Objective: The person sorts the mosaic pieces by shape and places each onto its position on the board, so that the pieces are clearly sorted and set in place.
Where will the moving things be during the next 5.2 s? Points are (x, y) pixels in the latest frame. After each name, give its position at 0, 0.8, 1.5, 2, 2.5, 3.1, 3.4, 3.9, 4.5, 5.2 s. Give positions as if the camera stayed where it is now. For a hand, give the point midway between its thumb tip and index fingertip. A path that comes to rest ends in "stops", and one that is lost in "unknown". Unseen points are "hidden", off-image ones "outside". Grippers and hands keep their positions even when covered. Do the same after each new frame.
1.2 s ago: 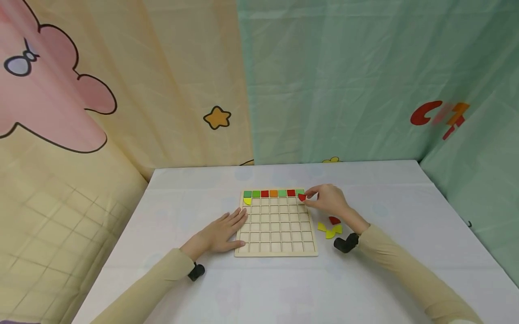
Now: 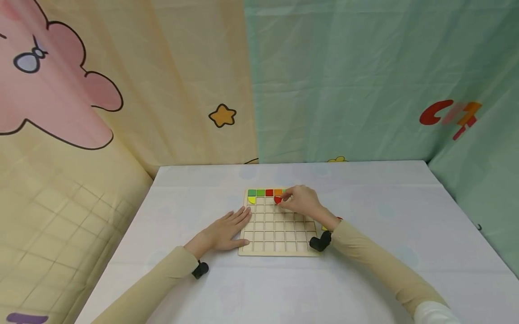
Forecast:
red quarter-circle piece: (277, 200) (268, 198) (263, 200) stops
right hand: (278, 204) (268, 202) (263, 202) (261, 202) (262, 202) (260, 201) (260, 201) (261, 201) (269, 197) (293, 198)

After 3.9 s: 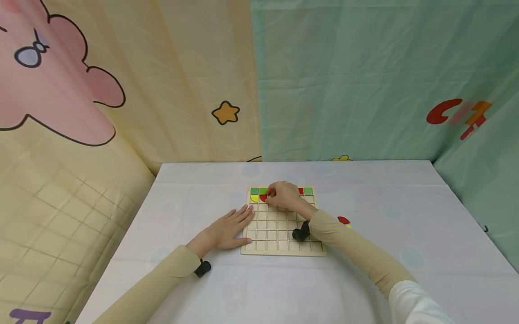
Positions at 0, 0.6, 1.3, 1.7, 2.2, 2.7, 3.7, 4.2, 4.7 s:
right hand: (264, 199) (272, 195) (296, 197) (313, 199) (329, 205) (342, 211) (342, 220) stops

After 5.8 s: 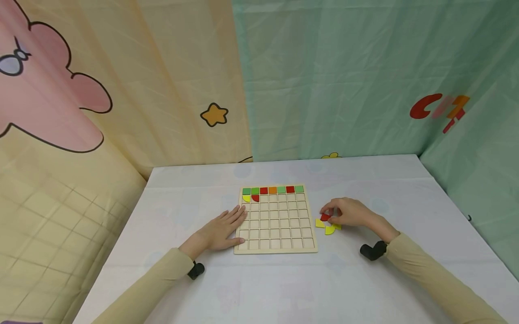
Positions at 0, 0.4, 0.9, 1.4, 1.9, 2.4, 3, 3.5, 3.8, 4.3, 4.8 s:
red quarter-circle piece: (324, 217) (326, 214) (327, 215) (328, 215) (328, 215) (327, 215) (322, 210) (316, 208) (310, 207) (301, 205) (295, 202)
right hand: (324, 219) (327, 217) (331, 217) (331, 217) (332, 218) (330, 218) (325, 214) (319, 211) (313, 210) (304, 208) (297, 206)

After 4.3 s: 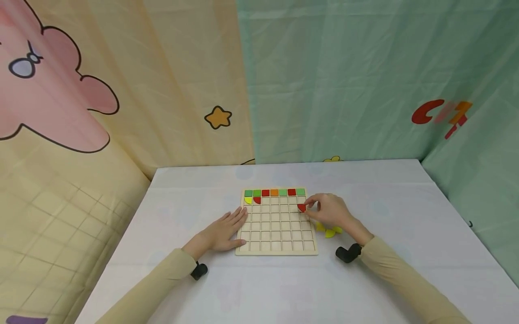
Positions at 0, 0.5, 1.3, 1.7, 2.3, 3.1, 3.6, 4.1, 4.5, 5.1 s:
red quarter-circle piece: (302, 207) (296, 205) (284, 203) (280, 201) (270, 198) (266, 199) stops
right hand: (305, 210) (298, 208) (286, 206) (281, 203) (272, 201) (267, 202) stops

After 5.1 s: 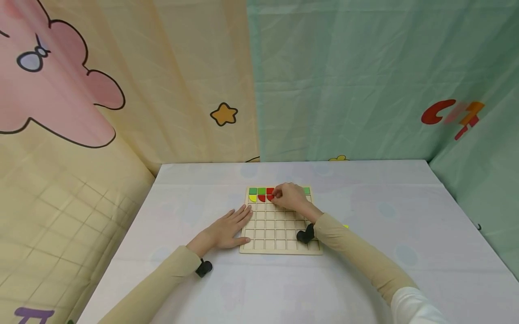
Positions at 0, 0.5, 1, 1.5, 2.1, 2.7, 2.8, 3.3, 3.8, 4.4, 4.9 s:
yellow quarter-circle piece: (326, 226) (326, 226) (326, 226) (326, 226) (326, 226) (326, 226) (326, 226) (324, 226) (327, 223) (330, 216) (330, 219)
right hand: (270, 199) (274, 198) (286, 195) (303, 199) (322, 205) (325, 218) (325, 221) (323, 227) (325, 228) (330, 221) (330, 220)

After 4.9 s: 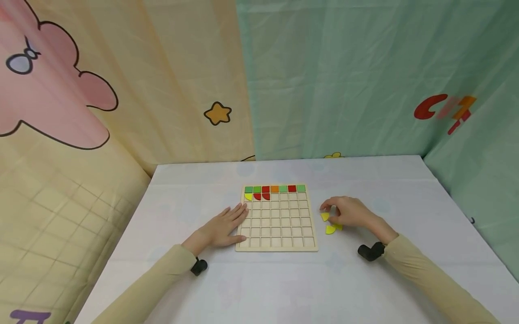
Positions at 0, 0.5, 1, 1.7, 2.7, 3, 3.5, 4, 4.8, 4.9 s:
yellow quarter-circle piece: (325, 216) (322, 218) (324, 218) (323, 219) (317, 209) (311, 204) (302, 199) (293, 197) (282, 194) (281, 194)
right hand: (325, 217) (320, 219) (325, 221) (326, 222) (319, 212) (314, 207) (304, 202) (296, 199) (284, 197) (282, 196)

